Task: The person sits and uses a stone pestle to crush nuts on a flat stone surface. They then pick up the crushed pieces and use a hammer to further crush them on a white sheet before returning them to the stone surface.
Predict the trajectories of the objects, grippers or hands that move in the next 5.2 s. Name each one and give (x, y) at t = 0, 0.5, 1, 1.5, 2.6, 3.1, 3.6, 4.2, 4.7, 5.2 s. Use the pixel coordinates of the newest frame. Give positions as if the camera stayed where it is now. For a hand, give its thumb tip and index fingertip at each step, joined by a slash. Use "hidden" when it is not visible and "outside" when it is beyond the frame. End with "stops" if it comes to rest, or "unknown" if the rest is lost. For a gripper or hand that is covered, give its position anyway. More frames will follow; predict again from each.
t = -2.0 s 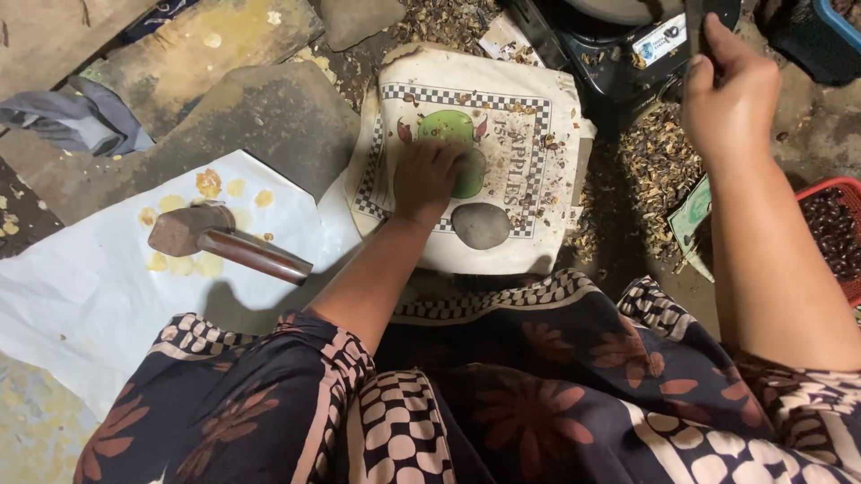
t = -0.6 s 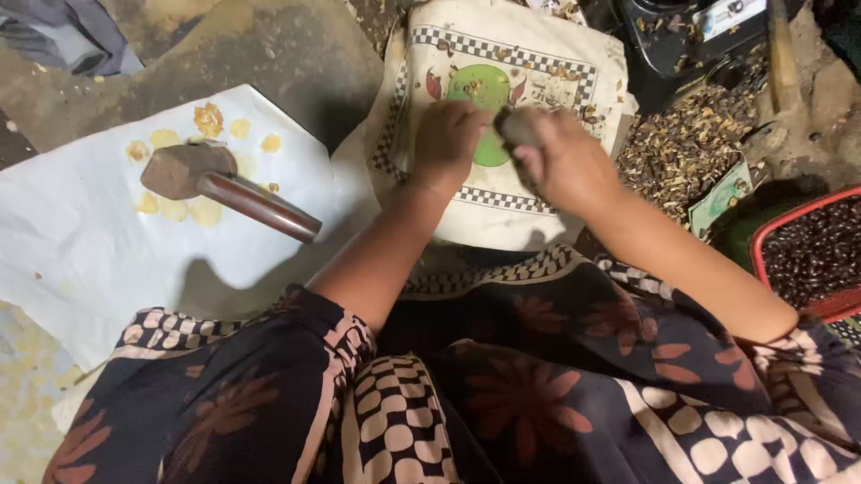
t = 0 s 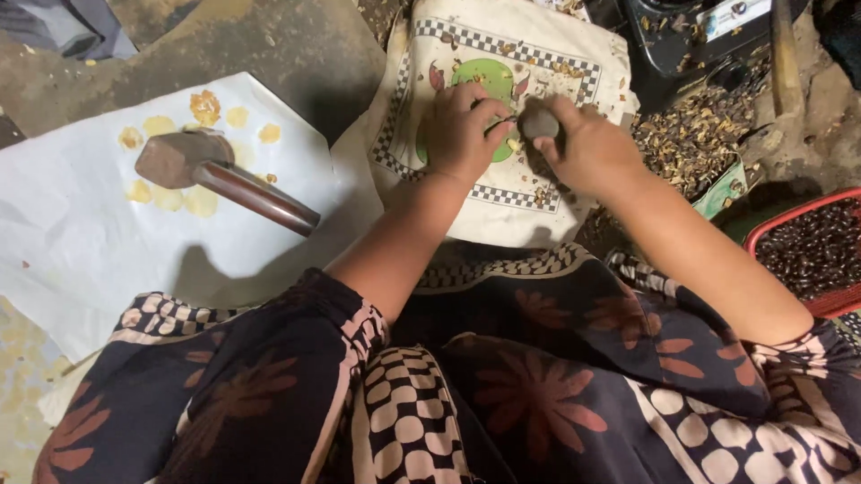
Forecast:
round grey stone pestle: (540, 121) (535, 102) (515, 115) (500, 118) (514, 106) (522, 114) (508, 101) (533, 92) (506, 95) (513, 55)
left hand: (506, 127)/(502, 118) (481, 131)/(478, 118) (480, 133)/(477, 119) (480, 131)/(476, 101) (464, 118)/(474, 117) (486, 120)/(482, 119) (452, 130)/(465, 116) (483, 108)/(485, 59) (493, 135)/(464, 82) (463, 134)/(459, 89)
right hand: (544, 145)/(540, 106) (529, 114)/(545, 85) (526, 144)/(524, 108) (506, 130)/(508, 96) (511, 123)/(515, 85) (515, 136)/(521, 102) (506, 120)/(513, 84) (532, 116)/(544, 83) (503, 114)/(510, 78) (518, 90)/(498, 59)

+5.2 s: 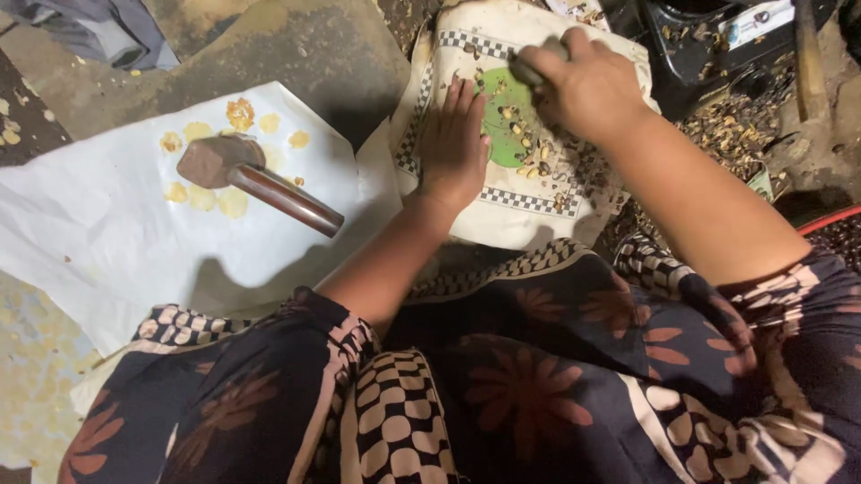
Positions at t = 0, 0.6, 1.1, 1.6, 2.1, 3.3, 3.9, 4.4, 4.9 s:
round grey stone pestle: (538, 63) (557, 84) stops
handful of pale nut kernels: (534, 161) (534, 161) (534, 161) (534, 161) (534, 161) (534, 161) (524, 121) (524, 110) (465, 137)
left hand: (486, 139)/(484, 96) (502, 127)/(518, 107) (494, 138)/(501, 137) (497, 139)/(499, 133) (516, 126)/(505, 146) (517, 149)/(519, 151) (498, 103)/(515, 111) (498, 106)/(510, 107) (470, 103)/(476, 113)
right hand: (542, 97)/(523, 66) (549, 127)/(545, 127) (549, 144)/(543, 151) (589, 137)/(584, 123) (584, 146)/(581, 146) (572, 163)/(557, 157) (543, 177)/(537, 179) (553, 150)/(544, 145) (521, 141)/(525, 136)

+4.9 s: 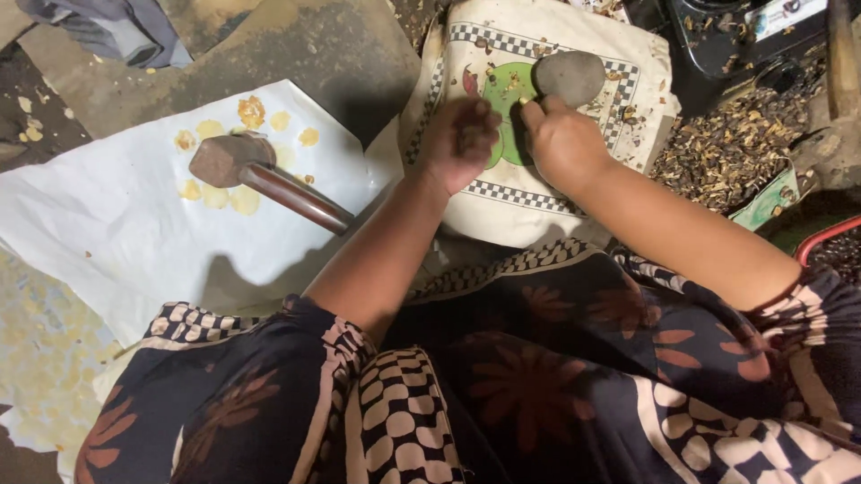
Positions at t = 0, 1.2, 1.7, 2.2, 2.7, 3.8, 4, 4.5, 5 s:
hammer with brown handle: (262, 176) (262, 176) (254, 167) outside (94, 126) (104, 163) (150, 175) (346, 192) (258, 183)
right hand: (533, 137)/(537, 131) (294, 219)/(308, 177) (259, 189)/(271, 155) outside (104, 148)/(112, 125) (123, 191)/(128, 164) (164, 197)/(181, 174) (341, 213)/(359, 177) (263, 205)/(284, 194)

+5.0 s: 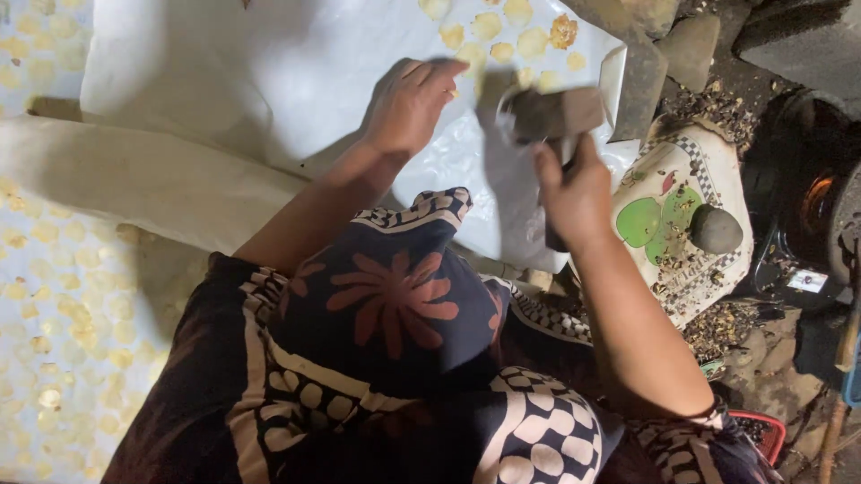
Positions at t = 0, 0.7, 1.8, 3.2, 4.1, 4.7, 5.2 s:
hammer with brown handle: (556, 130) (487, 65) (474, 89) (432, 68) outside (462, 9) (407, 23)
left hand: (443, 94)/(465, 68) (404, 98)/(397, 77) (398, 81)/(412, 62) (363, 62)/(363, 65) (342, 97)/(335, 80) (371, 82)/(370, 75) (318, 85)/(317, 44)
right hand: (546, 152)/(562, 156) (479, 94)/(507, 90) (469, 112)/(494, 111) (432, 92)/(464, 78) (416, 28)/(456, 19) (422, 49)/(440, 56) (397, 68)/(438, 62)

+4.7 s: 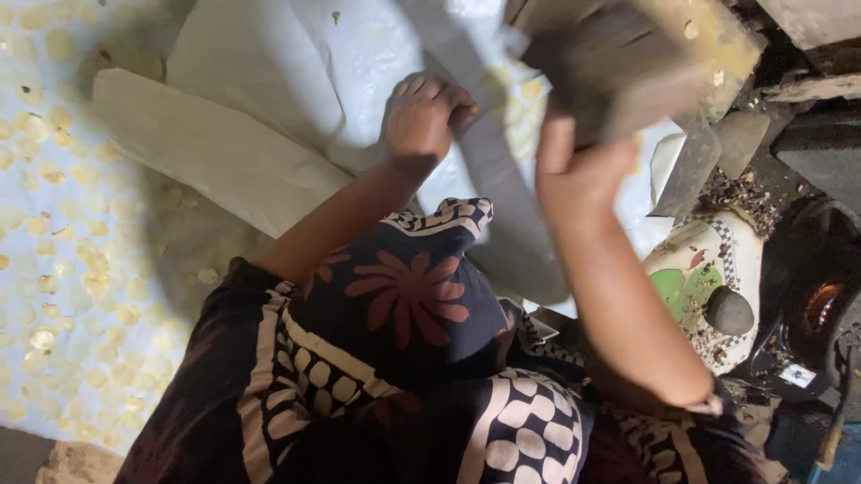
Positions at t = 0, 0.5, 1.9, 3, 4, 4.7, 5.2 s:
hammer with brown handle: (601, 81) (524, 70) (556, 230) stops
long-handled ladle: (839, 417) (839, 417) (839, 417) outside (852, 402) outside outside
left hand: (459, 109)/(460, 101) (416, 102)/(426, 65) (586, 147)/(602, 138) (659, 348)/(655, 336) (679, 356)/(668, 343) (671, 351)/(662, 336) (663, 346)/(653, 331)
right hand: (549, 104)/(557, 112) (501, 106)/(537, 109) (611, 198)/(611, 199) outside/(860, 423) (846, 415)/(850, 421) outside outside

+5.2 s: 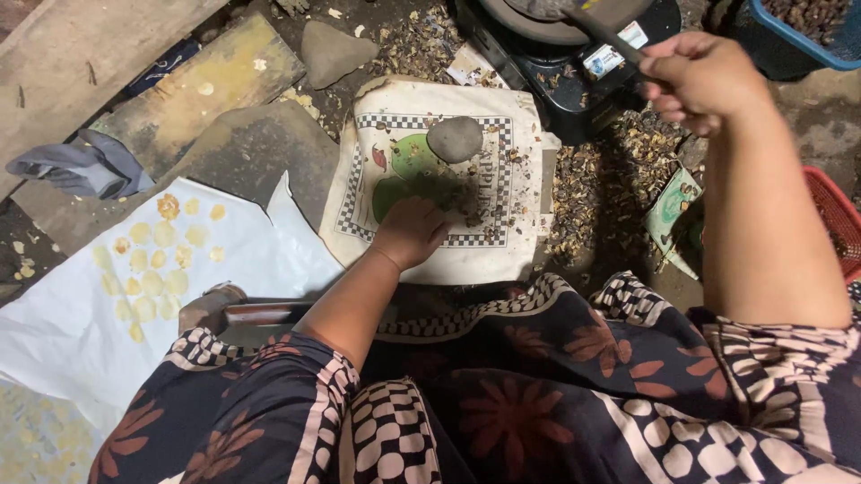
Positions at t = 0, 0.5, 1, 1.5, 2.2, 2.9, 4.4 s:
long-handled ladle: (608, 36) (628, 27) (608, 34) (586, 45) (652, 35) (625, 31) (608, 38)
right hand: (644, 69)/(643, 64) (643, 49)/(640, 45) (617, 55)/(626, 53) (622, 75)/(621, 67) (660, 53)/(675, 49) (638, 50)/(649, 47) (631, 59)/(637, 55)

